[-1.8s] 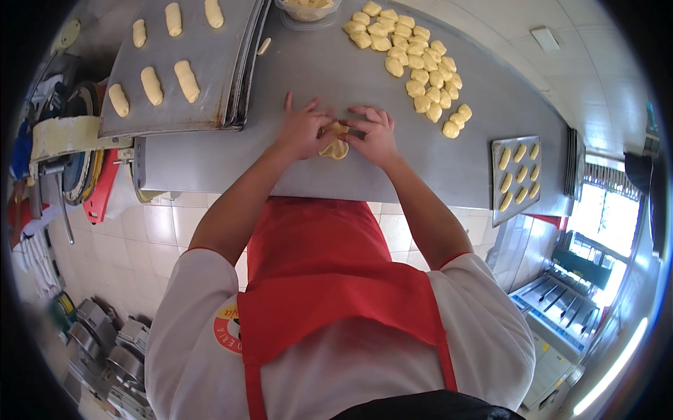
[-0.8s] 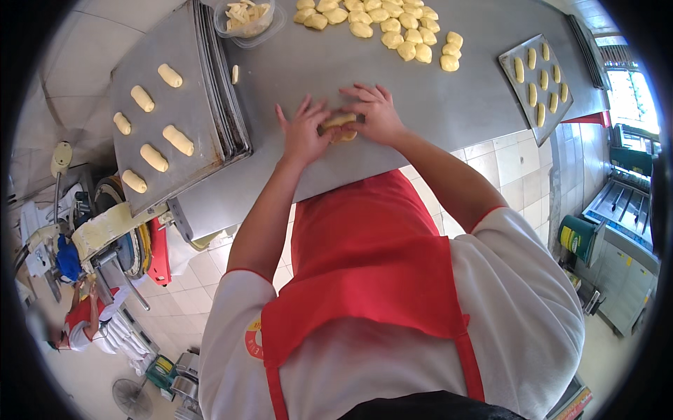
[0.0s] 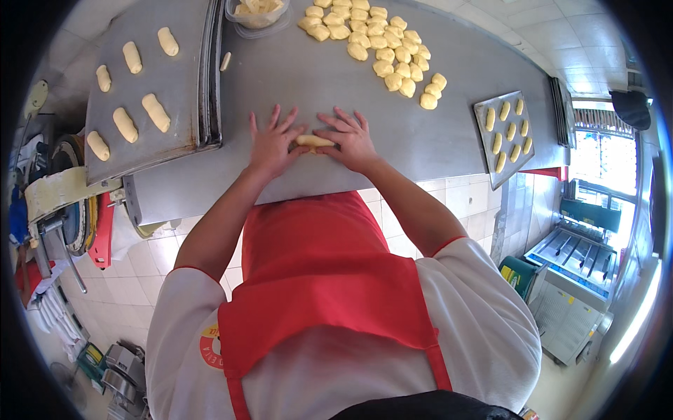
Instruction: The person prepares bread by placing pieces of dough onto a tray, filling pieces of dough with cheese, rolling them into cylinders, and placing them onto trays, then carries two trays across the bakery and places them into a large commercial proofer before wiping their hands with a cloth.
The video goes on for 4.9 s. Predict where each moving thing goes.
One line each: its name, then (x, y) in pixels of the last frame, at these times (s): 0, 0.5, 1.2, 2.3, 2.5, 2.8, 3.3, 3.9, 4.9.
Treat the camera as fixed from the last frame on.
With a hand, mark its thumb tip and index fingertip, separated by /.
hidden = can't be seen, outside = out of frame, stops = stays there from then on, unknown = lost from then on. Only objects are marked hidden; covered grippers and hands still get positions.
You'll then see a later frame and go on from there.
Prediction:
yellow dough piece: (313, 142) (310, 143) (314, 145) (310, 151) (159, 40) hidden (118, 28) (113, 35) (113, 35)
yellow dough piece: (357, 51) (357, 51) (357, 51) (357, 51) hidden hidden hidden (357, 50) (612, 92)
left hand: (304, 146)/(305, 126) (305, 151)/(304, 131) (306, 151)/(305, 130) (299, 160)/(306, 129) unknown
right hand: (320, 154)/(317, 131) (308, 155)/(308, 129) (311, 157)/(313, 127) (319, 159)/(310, 137) (200, 63)/(174, 16) (94, 23)/outside (121, 35)/(133, 8) (362, 67)/(360, 49) (553, 96)/(580, 59)

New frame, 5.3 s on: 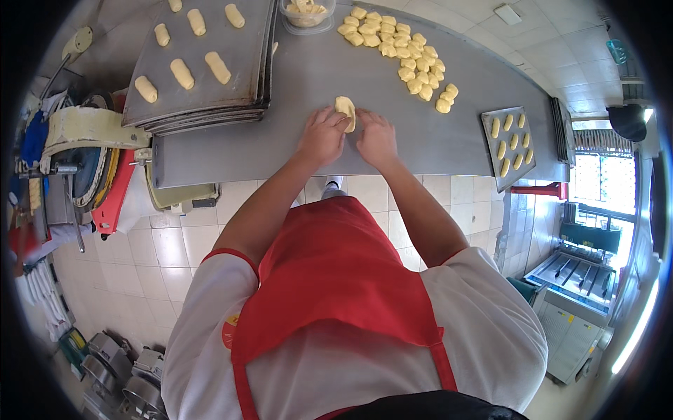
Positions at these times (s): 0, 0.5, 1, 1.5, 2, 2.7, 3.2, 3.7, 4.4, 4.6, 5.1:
yellow dough piece: (345, 113) (343, 124) (341, 129) (341, 129) (342, 126) (343, 129) (344, 134) (342, 135) (342, 143) stops
pale cheese stick: hidden hidden hidden (322, 22) (340, 107) hidden hidden hidden hidden hidden hidden
left hand: (344, 136)/(348, 121) (333, 173)/(335, 144) (306, 9)/(292, 4) (320, 18)/(317, 13) (333, 110)/(329, 102) (334, 122)/(342, 102) (336, 135)/(345, 113) (334, 135)/(340, 117) (335, 145)/(339, 127) (334, 142)/(339, 124) (335, 151)/(337, 133)
right hand: (359, 133)/(359, 110) (358, 167)/(349, 142) (394, 149)/(388, 130) (396, 105)/(394, 91) (346, 110)/(345, 100) (347, 122)/(349, 108) (348, 139)/(348, 123) (346, 141)/(347, 127) (346, 153)/(347, 139) (345, 147)/(348, 132) (345, 148)/(348, 132)

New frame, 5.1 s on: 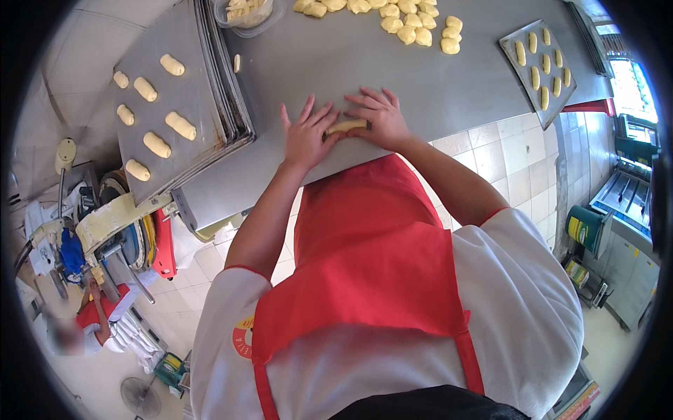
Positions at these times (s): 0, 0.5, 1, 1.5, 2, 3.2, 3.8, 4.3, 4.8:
yellow dough piece: (346, 126) (348, 135) (342, 136) (63, 65) (137, 61) stops
yellow dough piece: (302, 5) hidden hidden hidden hidden outside (378, 9) (339, 93) (348, 105)
left hand: (341, 139)/(337, 119) (339, 152)/(325, 126) (330, 152)/(312, 131) unknown
right hand: (350, 133)/(347, 115) (360, 145)/(361, 125) (365, 135)/(364, 114) (100, 65)/(82, 23) (143, 65)/(145, 42) (324, 2)/outside (371, 5)/outside (363, 116)/(354, 98) (381, 147)/(368, 121)

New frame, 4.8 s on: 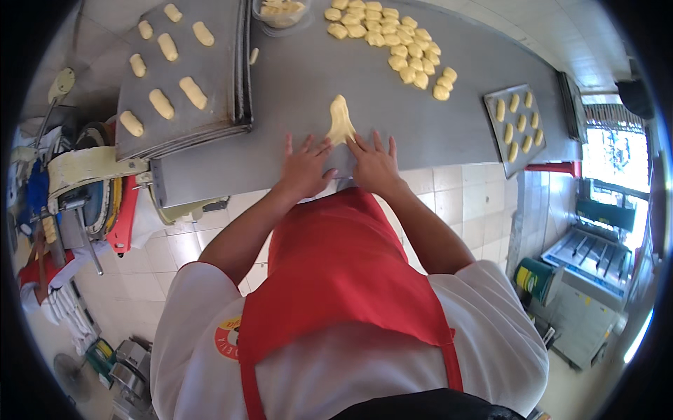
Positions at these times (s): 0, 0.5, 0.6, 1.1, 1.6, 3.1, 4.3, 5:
yellow dough piece: (340, 122) (336, 123) (336, 123) (336, 123) (337, 123) (334, 129) (338, 133) (331, 132)
pale cheese stick: hidden hidden hidden (260, 4) (335, 96) hidden hidden hidden
left hand: (331, 170)/(330, 145) (274, 17)/(268, 7) (261, 11)/(258, 2) (260, 4)/(258, 2) (329, 92)/(330, 90) (330, 126)/(327, 106) (332, 139)/(336, 122) (330, 136)/(328, 114)
right hand: (359, 167)/(353, 141) (410, 123)/(401, 108) (416, 115)/(407, 101) (412, 92)/(404, 81) (343, 93)/(339, 84) (340, 128)/(337, 113) (342, 139)/(340, 124) (334, 140)/(336, 115)

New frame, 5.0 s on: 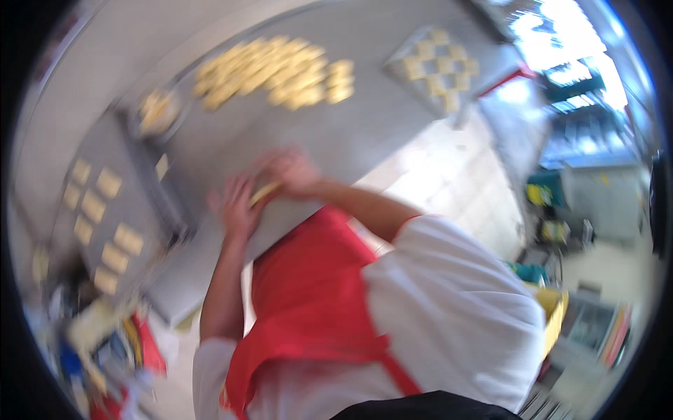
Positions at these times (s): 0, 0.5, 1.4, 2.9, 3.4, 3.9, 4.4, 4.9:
yellow dough piece: (81, 171) (81, 171) hidden (79, 168) (79, 175) (79, 175) (79, 175) (94, 159)
yellow dough piece: (265, 192) (270, 201) (272, 201) (95, 145) (95, 145) (95, 145) (95, 145) (113, 125)
dark metal baking tray: (105, 215) (105, 215) (105, 215) (105, 215) (118, 210) (114, 206) (110, 211) (119, 211)
left hand: (265, 197)/(253, 178) (268, 208)/(260, 187) (270, 214)/(250, 205) (93, 258)/(89, 250) (95, 255)/(97, 254) (87, 239)/(91, 245) (82, 247)/(85, 254) (83, 241)/(94, 247)
right hand: (270, 198)/(260, 174) (274, 210)/(265, 186) (288, 200)/(287, 182) (88, 172)/(81, 150) (134, 149)/(145, 131) (142, 176)/(148, 174) (137, 181)/(139, 175) (135, 180)/(131, 177)

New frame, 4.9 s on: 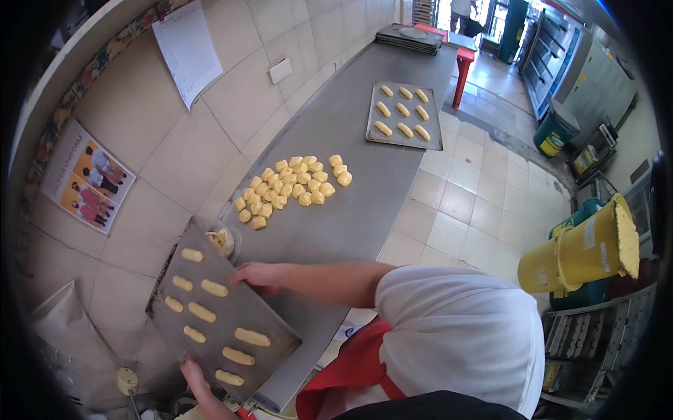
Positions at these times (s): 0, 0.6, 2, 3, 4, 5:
yellow dough piece: (173, 304) (429, 70) (427, 92) (485, 6) outside outside
yellow dough piece: (182, 282) (437, 89) (423, 105) (480, 13) outside outside
yellow dough piece: (192, 255) (464, 105) (432, 109) (484, 21) (461, 4) outside
dark metal baking tray: (218, 315) (426, 144) (442, 121) (490, 20) (468, 3) outside
shiny metal baking tray: (404, 114) hidden (562, 87) (531, 75) (485, 40) (407, 26)
left hand: (182, 351)/(193, 355) (326, 119)/(339, 118) (450, 141)/(446, 138) (498, 34)/(497, 31) (474, 13)/(472, 11) (409, 1)/outside
right hand: (230, 283)/(224, 284) (492, 170)/(483, 155) (573, 93)/(572, 88) (546, 65)/(543, 64) (502, 29)/(499, 29) (428, 12)/(424, 12)

